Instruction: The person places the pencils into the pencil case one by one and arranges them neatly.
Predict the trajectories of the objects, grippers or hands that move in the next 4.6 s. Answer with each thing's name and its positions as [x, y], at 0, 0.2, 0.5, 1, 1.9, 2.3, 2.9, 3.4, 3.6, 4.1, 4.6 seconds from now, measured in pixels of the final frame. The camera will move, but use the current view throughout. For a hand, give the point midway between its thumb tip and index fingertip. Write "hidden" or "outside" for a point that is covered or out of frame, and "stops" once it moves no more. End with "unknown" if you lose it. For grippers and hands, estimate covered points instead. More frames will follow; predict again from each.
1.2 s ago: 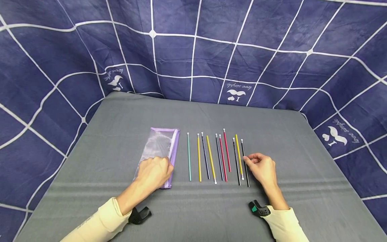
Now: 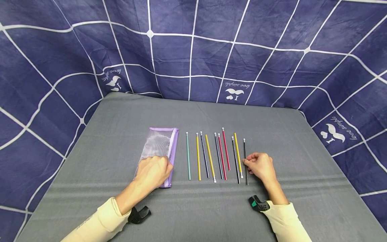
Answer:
black pencil: [246, 162] [246, 162] [247, 162] [248, 161] [241, 155] [236, 155] [231, 153] [225, 152] [223, 152] [216, 152] [210, 151]
right hand: [245, 162] [245, 162] [247, 162] [248, 160] [241, 156] [237, 156] [231, 154] [225, 153] [223, 153] [215, 153] [209, 152]

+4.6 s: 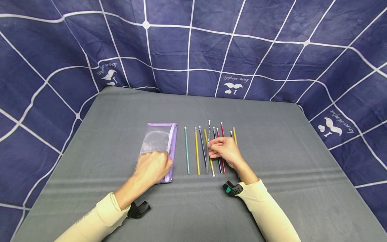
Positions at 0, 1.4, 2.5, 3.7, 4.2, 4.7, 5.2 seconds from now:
black pencil: [209, 146] [187, 147] [174, 149] [143, 147] stops
right hand: [207, 147] [184, 148] [171, 152] [167, 149] [171, 148] [177, 149] [186, 148]

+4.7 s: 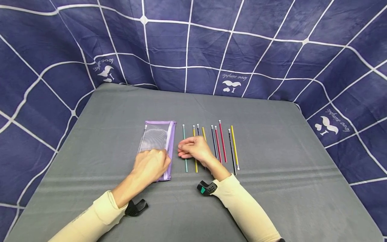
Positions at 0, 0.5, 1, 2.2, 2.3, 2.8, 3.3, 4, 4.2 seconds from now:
right hand: [176, 148] [184, 147] [193, 145] [218, 143] [220, 143] [235, 140] [235, 144] [235, 148] [235, 148]

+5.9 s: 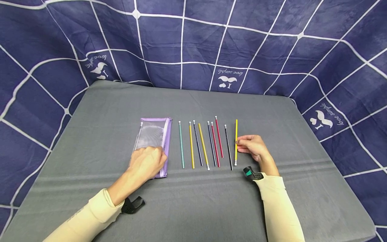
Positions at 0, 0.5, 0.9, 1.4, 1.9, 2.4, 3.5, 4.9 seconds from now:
yellow pencil: [236, 143] [233, 141] [228, 139] [222, 135] [218, 134] [210, 135] [192, 141] [172, 145]
right hand: [235, 143] [233, 141] [228, 139] [222, 136] [218, 135] [209, 136] [189, 141] [170, 144]

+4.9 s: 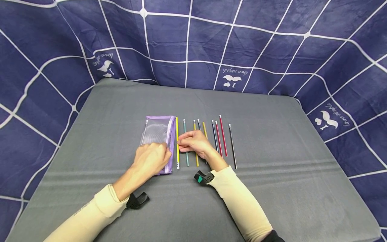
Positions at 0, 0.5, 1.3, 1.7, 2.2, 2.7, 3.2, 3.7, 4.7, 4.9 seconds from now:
yellow pencil: [178, 143] [176, 143] [169, 143] [145, 142] stops
right hand: [175, 142] [173, 143] [167, 141] [165, 140] [168, 139] [173, 139] [179, 139] [186, 138] [203, 136] [207, 136]

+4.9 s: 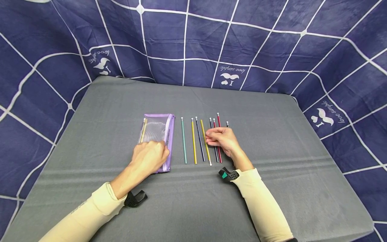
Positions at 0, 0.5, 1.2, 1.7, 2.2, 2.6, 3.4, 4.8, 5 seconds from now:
black pencil: [230, 144] [230, 144] [230, 144] [231, 144] [230, 143] [231, 143] [230, 141] [212, 135] [209, 135]
right hand: [205, 134] [213, 134] [226, 134] [228, 140] [228, 142] [229, 142] [230, 139] [211, 134] [208, 135]

